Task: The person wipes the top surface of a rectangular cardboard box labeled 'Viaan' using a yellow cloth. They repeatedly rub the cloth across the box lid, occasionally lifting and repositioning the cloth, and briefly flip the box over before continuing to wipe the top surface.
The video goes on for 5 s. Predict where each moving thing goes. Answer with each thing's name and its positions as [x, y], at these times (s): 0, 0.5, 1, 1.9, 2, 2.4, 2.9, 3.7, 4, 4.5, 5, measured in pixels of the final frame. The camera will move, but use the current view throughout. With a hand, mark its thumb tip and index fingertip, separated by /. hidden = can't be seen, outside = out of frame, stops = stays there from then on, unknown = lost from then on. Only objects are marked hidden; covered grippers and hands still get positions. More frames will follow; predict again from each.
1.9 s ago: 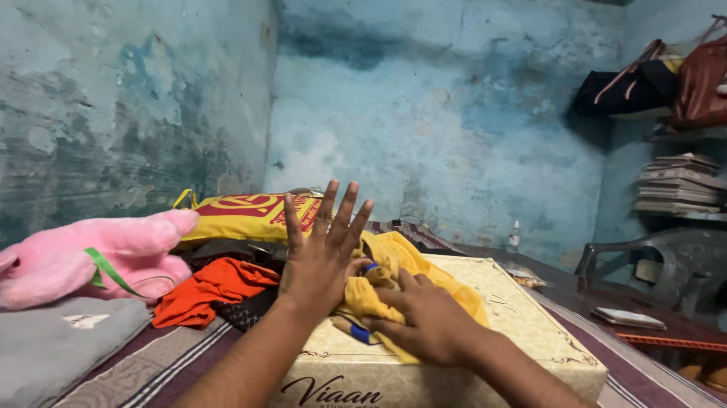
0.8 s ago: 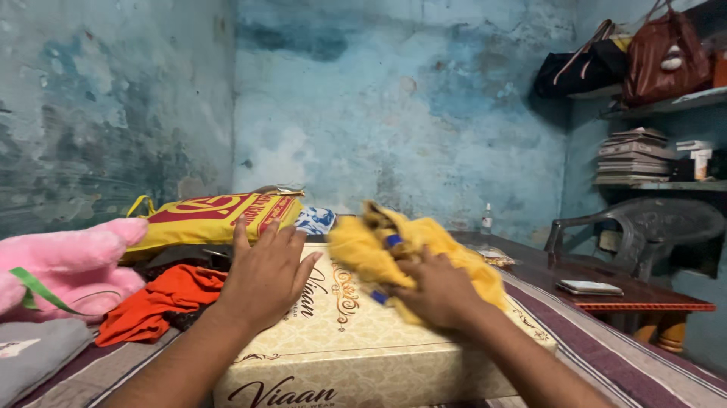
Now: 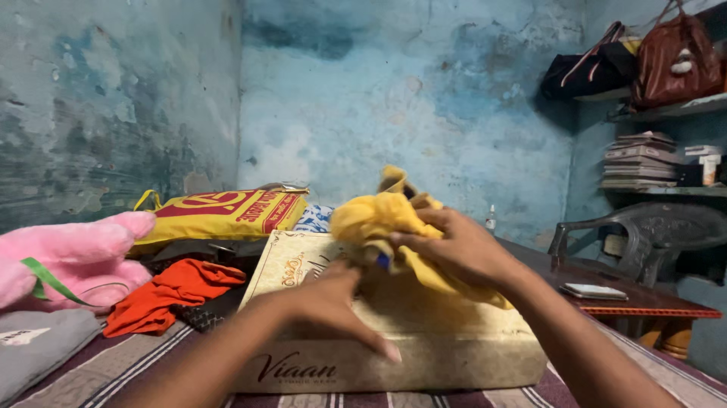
yellow cloth: [403, 238] [287, 315] [323, 319] [487, 313] [458, 312] [298, 311] [484, 315] [474, 250] [484, 262] [499, 273] [310, 255]
cream Viaan cardboard box: [392, 312] [400, 309] [424, 309] [379, 317] [369, 315] [419, 311] [380, 312] [384, 307] [381, 304] [396, 312] [396, 312]
left hand: [385, 357]/[374, 284] [293, 252]/[289, 269] [314, 247]/[302, 252] [304, 247]/[292, 259] [301, 241]/[293, 255] [307, 231]/[301, 254] [320, 322]/[281, 260] [331, 335]/[286, 272] [331, 332]/[284, 269] [353, 315]/[320, 237] [327, 187]/[318, 193]
right hand: [395, 245]/[399, 234] [236, 400]/[246, 290] [316, 389]/[308, 314] [497, 390]/[476, 325] [430, 389]/[413, 300] [231, 388]/[270, 298] [480, 369]/[465, 304] [447, 246]/[439, 230] [457, 259]/[452, 244] [477, 257]/[486, 221] [329, 245]/[334, 183]

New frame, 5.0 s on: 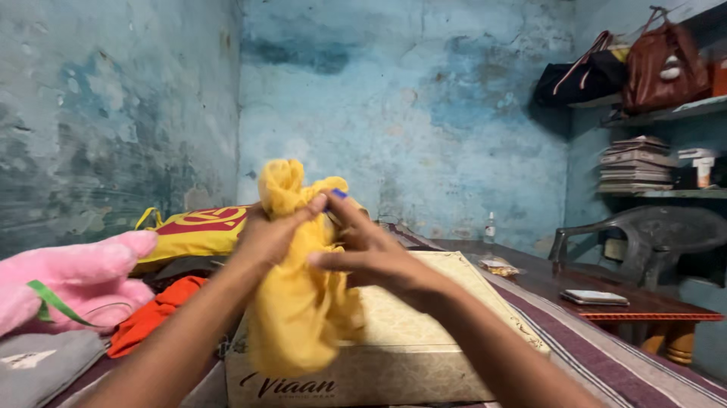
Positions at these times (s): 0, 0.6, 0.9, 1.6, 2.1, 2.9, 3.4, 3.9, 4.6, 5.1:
yellow cloth: [301, 266] [204, 338] [204, 300] [213, 322] [200, 297] [223, 305] [218, 285] [387, 268] [366, 285] [376, 284]
cream Viaan cardboard box: [392, 326] [378, 316] [374, 311] [381, 319] [372, 305] [376, 316] [367, 333] [367, 333] [372, 332] [375, 331]
left hand: [317, 199]/[309, 205] [260, 269]/[245, 284] [225, 228]/[216, 246] [268, 274]/[260, 274] [244, 243]/[238, 246] [256, 271]/[236, 264] [268, 265]/[257, 217] [332, 222]/[339, 230] [287, 291]/[293, 272] [286, 291]/[286, 275]
right hand: [318, 257]/[323, 195] [420, 283]/[478, 262] [424, 283]/[481, 279] [444, 284]/[459, 282] [451, 269]/[460, 297] [471, 271]/[467, 298] [401, 260]/[427, 234] [397, 290]/[386, 219] [345, 318]/[345, 256] [343, 313]/[360, 247]

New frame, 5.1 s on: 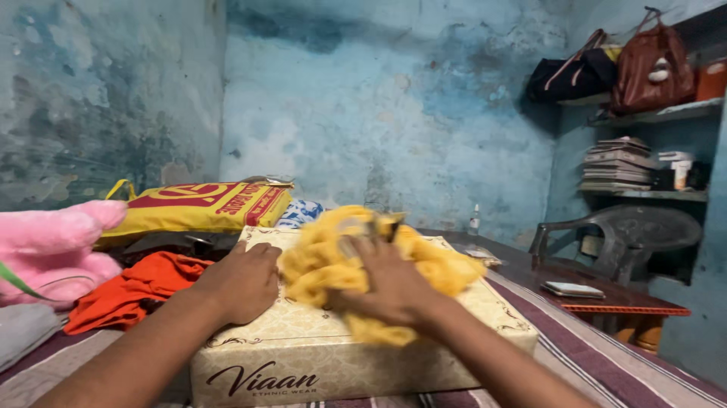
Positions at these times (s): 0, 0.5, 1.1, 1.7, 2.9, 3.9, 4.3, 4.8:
yellow cloth: [366, 267] [432, 254] [326, 267] [375, 264] [312, 267] [329, 277] [454, 268] [318, 278]
left hand: [274, 274]/[273, 258] [267, 269]/[269, 252] [258, 269]/[240, 248] [254, 253]/[236, 240] [236, 275]/[232, 264] [235, 269]/[231, 263] [236, 265]/[233, 259] [232, 279]/[232, 268]
right hand: [332, 296]/[351, 231] [397, 269]/[410, 217] [310, 304]/[312, 231] [329, 293]/[350, 241] [278, 307]/[284, 241] [295, 314]/[308, 248] [417, 279]/[438, 236] [297, 330]/[295, 256]

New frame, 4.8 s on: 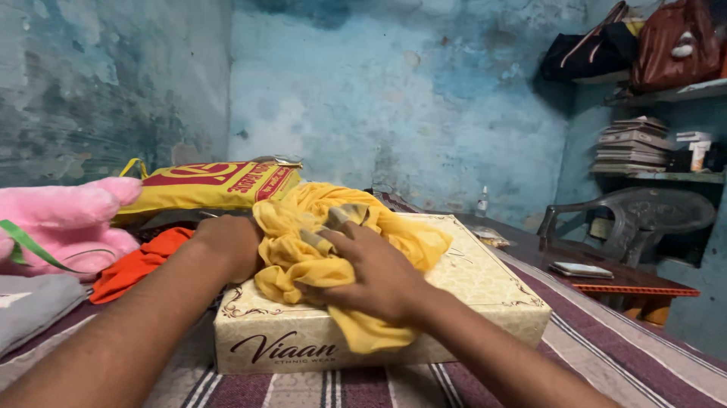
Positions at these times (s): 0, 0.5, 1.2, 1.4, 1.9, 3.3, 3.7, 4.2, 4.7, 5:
yellow cloth: [338, 252] [472, 248] [352, 252] [400, 237] [288, 273] [463, 237] [372, 253] [443, 247] [383, 265] [403, 255]
cream Viaan cardboard box: [381, 290] [374, 289] [384, 292] [384, 289] [409, 286] [375, 288] [371, 292] [357, 301] [376, 297] [369, 298]
left hand: [252, 252]/[251, 243] [261, 235]/[252, 234] [264, 241]/[263, 230] [250, 242]/[246, 252] [255, 200]/[265, 249] [285, 290]/[267, 219] [272, 299]/[245, 250] [265, 315]/[220, 280] [263, 300]/[251, 235] [265, 302]/[246, 234]
right hand: [319, 301]/[315, 230] [450, 260]/[468, 219] [328, 298]/[332, 232] [360, 270]/[379, 215] [268, 332]/[263, 255] [430, 258]/[447, 215] [342, 297]/[357, 243] [416, 287]/[428, 245] [352, 313]/[358, 254] [379, 301]/[390, 254]

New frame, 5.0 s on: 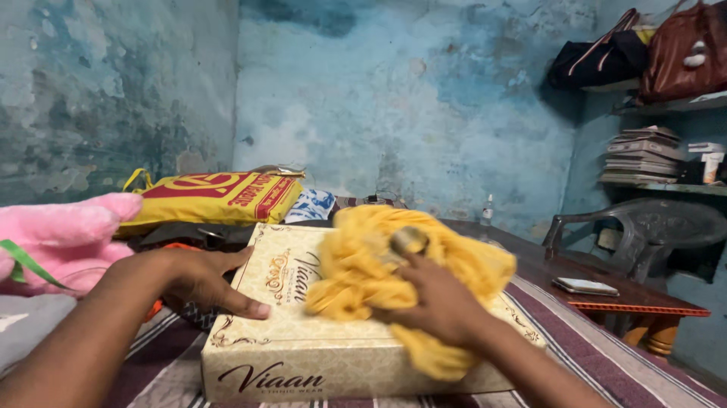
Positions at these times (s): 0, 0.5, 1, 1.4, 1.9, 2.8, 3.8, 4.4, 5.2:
yellow cloth: [403, 272] [393, 286] [453, 270] [360, 323] [363, 304] [371, 304] [393, 244] [380, 269] [379, 269]
cream Viaan cardboard box: [369, 315] [367, 320] [360, 320] [389, 317] [379, 309] [359, 309] [371, 315] stops
left hand: [265, 318]/[249, 248] [258, 318]/[263, 274] [266, 316]/[250, 253] [376, 369]/[368, 221] [423, 339]/[403, 282] [432, 314]/[415, 270] [400, 166]/[415, 174] [369, 239]/[340, 241] [368, 240]/[340, 243]
right hand: [379, 318]/[391, 270] [350, 329]/[365, 273] [411, 308]/[429, 258] [362, 308]/[349, 251] [444, 260]/[448, 260] [422, 304]/[421, 268] [395, 263]/[424, 174] [403, 296]/[390, 234] [402, 295]/[391, 237]

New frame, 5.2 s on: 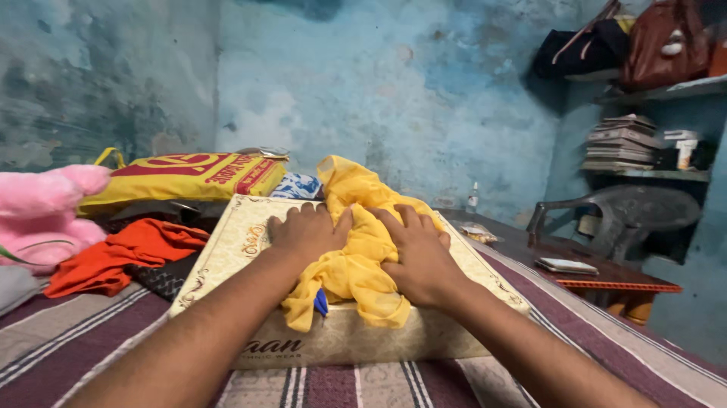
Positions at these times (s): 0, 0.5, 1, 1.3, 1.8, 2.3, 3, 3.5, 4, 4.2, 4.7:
yellow cloth: [361, 244] [358, 247] [410, 240] [350, 261] [418, 237] [399, 238] [325, 248] [426, 219] [332, 219] [406, 214] [381, 221]
left hand: [349, 215]/[321, 219] [350, 220]/[323, 189] [323, 235]/[303, 218] [313, 240]/[308, 225] [307, 246]/[302, 232] [316, 239]/[326, 181] [277, 247]/[265, 207] [262, 219]/[246, 179] [308, 221]/[301, 210] [293, 214]/[289, 192] [316, 202]/[298, 163]
right hand: [384, 268]/[372, 210] [377, 267]/[374, 218] [420, 255]/[429, 201] [360, 285]/[363, 221] [422, 259]/[430, 213] [413, 262]/[411, 215] [340, 283]/[340, 216] [422, 250]/[435, 204] [329, 245]/[330, 202] [405, 237]/[410, 201] [377, 255]/[380, 203]

